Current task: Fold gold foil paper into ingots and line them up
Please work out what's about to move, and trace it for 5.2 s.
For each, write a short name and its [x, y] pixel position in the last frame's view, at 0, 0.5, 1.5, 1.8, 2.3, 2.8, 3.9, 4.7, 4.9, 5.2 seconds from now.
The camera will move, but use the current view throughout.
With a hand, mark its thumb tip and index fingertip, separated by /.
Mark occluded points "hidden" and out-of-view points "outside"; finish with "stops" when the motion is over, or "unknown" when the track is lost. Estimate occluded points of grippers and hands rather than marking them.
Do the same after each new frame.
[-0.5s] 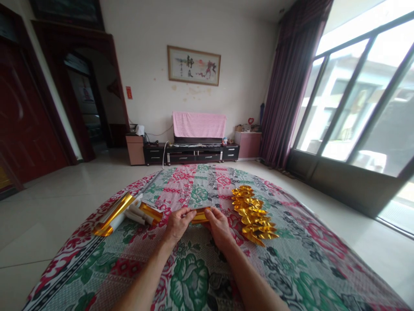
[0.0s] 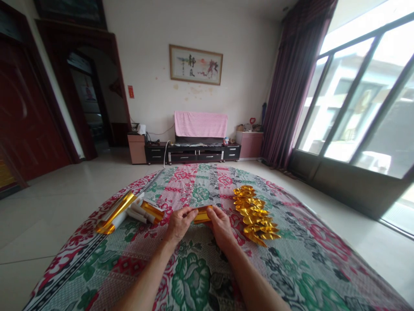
gold foil paper sheet with white backing: [202, 214] [202, 215] [203, 215] [202, 215] [201, 217] [199, 220] [200, 224] [201, 228] stops
left hand: [197, 210]/[198, 213] [197, 210]/[198, 214] [197, 212]/[199, 213] [197, 212]/[198, 210] [198, 212]/[199, 211] [198, 213]/[199, 213] [199, 216]/[200, 212] [200, 219]/[201, 220] [200, 219]/[200, 222] [201, 219]/[200, 224]
right hand: [209, 209]/[204, 206] [209, 209]/[204, 207] [209, 209]/[205, 207] [208, 209]/[205, 207] [205, 211]/[202, 209] [203, 212]/[199, 211] [206, 214]/[203, 216] [207, 218]/[204, 221] stops

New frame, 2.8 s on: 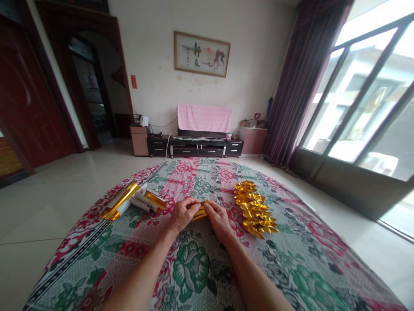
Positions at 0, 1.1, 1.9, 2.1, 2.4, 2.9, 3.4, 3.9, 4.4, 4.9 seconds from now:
left hand: [199, 204]/[200, 205] [200, 208]/[202, 204] [201, 211]/[202, 212] [201, 211]/[201, 214] [202, 211]/[201, 215] [202, 211]/[201, 217] [201, 213]/[201, 214] [200, 216]/[201, 214] [203, 217]/[201, 215] [201, 222]/[202, 215]
right hand: [205, 204]/[200, 203] [208, 206]/[204, 208] [208, 209]/[205, 213] [208, 210]/[206, 211] [208, 209]/[205, 211] [207, 211]/[205, 213] [205, 216]/[206, 213] stops

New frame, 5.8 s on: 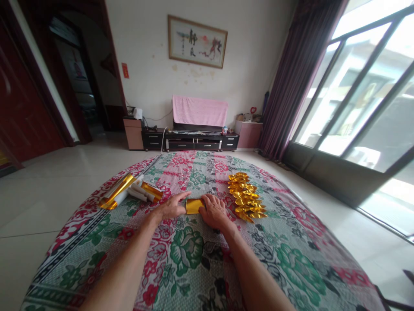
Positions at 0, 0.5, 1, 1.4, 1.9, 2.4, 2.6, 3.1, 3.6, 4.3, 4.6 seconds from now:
gold foil paper sheet with white backing: [195, 206] [196, 206] [195, 207] [199, 207] [200, 206] [202, 201] [202, 202] [201, 198] [199, 197] [199, 201] [201, 198]
left hand: [184, 209]/[193, 194] [189, 205]/[192, 199] [190, 205]/[192, 199] [192, 206]/[196, 203] [197, 202]/[198, 203] [201, 203]/[199, 192] [201, 204]/[200, 191] [200, 202]/[199, 190] [198, 200]/[194, 188] [199, 203]/[192, 188] [194, 203]/[196, 187]
right hand: [202, 207]/[200, 198] [202, 207]/[202, 198] [203, 207]/[202, 202] [207, 206]/[203, 204] [208, 200]/[203, 199] [211, 197]/[207, 197] [209, 198]/[205, 195] [204, 204]/[202, 194] [208, 201]/[206, 194] [209, 209]/[202, 199] [210, 205]/[205, 196]

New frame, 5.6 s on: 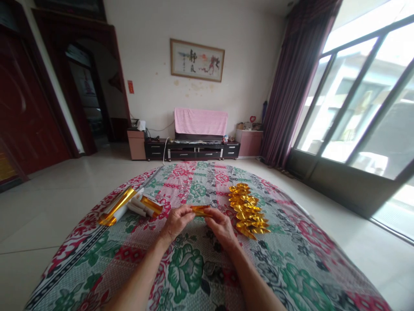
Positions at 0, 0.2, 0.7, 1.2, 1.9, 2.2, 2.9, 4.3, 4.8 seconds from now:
gold foil paper sheet with white backing: [199, 210] [200, 212] [200, 211] [197, 218] [196, 219] [196, 219] [196, 221] [198, 218] [199, 219]
left hand: [194, 214]/[197, 215] [194, 213]/[195, 217] [193, 214]/[195, 213] [189, 222]/[194, 223] [191, 223]/[195, 224] [191, 222]/[194, 223] [185, 225]/[193, 224] [193, 222]/[196, 223] [195, 218]/[197, 217]
right hand: [207, 218]/[204, 211] [207, 217]/[205, 210] [207, 216]/[204, 213] [207, 227]/[201, 224] [200, 226]/[195, 228] [199, 222]/[197, 226] [207, 227]/[200, 226] [205, 221]/[202, 225] [207, 217]/[203, 217]

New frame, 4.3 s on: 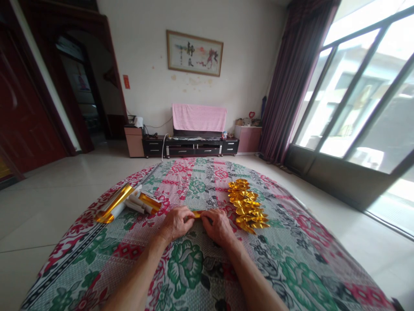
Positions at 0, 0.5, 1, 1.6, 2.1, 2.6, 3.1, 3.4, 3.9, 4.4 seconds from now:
right hand: [204, 217]/[201, 221] [206, 213]/[202, 213] [206, 211]/[204, 211] [206, 212]/[204, 211] stops

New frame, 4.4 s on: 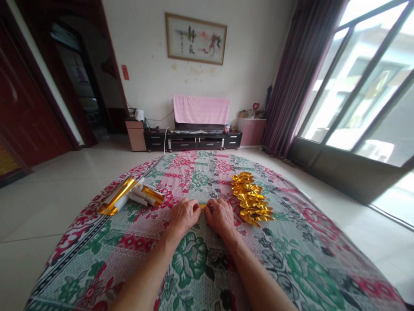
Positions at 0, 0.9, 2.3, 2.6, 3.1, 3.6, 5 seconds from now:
left hand: [200, 207]/[198, 207] [193, 208]/[195, 205] stops

